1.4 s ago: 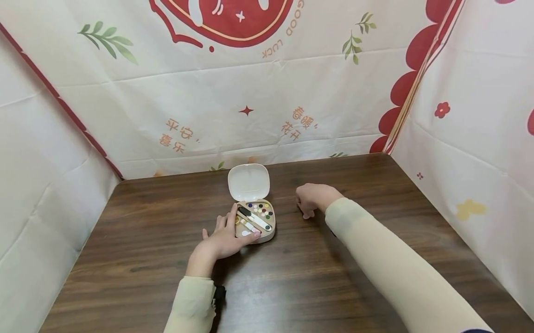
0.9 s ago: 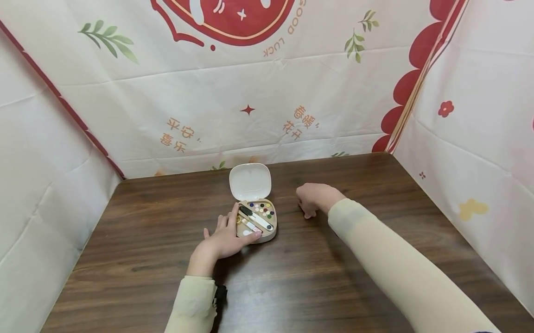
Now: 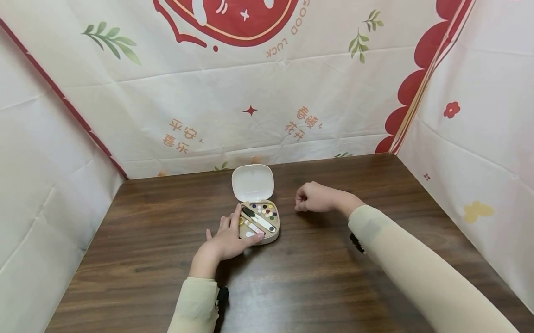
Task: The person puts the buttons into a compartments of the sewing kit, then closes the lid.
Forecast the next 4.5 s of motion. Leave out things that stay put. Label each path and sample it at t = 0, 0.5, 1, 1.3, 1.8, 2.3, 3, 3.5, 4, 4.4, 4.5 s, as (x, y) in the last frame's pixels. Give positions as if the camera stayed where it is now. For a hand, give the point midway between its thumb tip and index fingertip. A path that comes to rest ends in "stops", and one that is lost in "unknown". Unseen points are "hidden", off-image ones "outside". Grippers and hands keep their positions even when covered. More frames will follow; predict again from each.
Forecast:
white sewing kit case with hinged lid: (257, 215) (257, 215) (257, 215) (257, 215) (257, 215) (257, 215) (258, 216) (266, 217) (274, 218) (278, 222) (279, 222)
right hand: (307, 209) (284, 208) (282, 208) (282, 208) (282, 206) (279, 212) (278, 220) (287, 223) (297, 231) (301, 233) (301, 235)

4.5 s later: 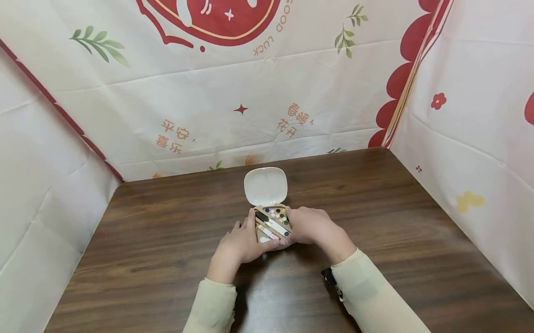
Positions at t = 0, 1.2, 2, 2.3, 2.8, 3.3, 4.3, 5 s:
left hand: (273, 224) (275, 225) (261, 204) (247, 175) (258, 184) (262, 185) (260, 197) (262, 217)
right hand: (293, 230) (293, 226) (295, 206) (298, 176) (287, 177) (287, 182) (290, 195) (293, 214)

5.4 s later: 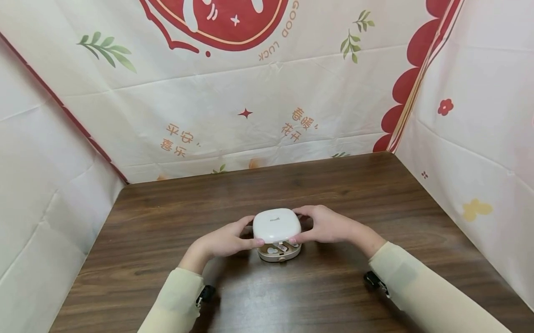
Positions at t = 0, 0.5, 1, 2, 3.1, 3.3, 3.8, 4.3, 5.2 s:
left hand: (271, 228) (274, 235) (274, 234) (275, 235) (273, 228) (271, 218) (266, 211) (274, 229) (274, 228)
right hand: (298, 227) (298, 232) (298, 232) (297, 233) (298, 228) (297, 225) (313, 205) (301, 224) (299, 232)

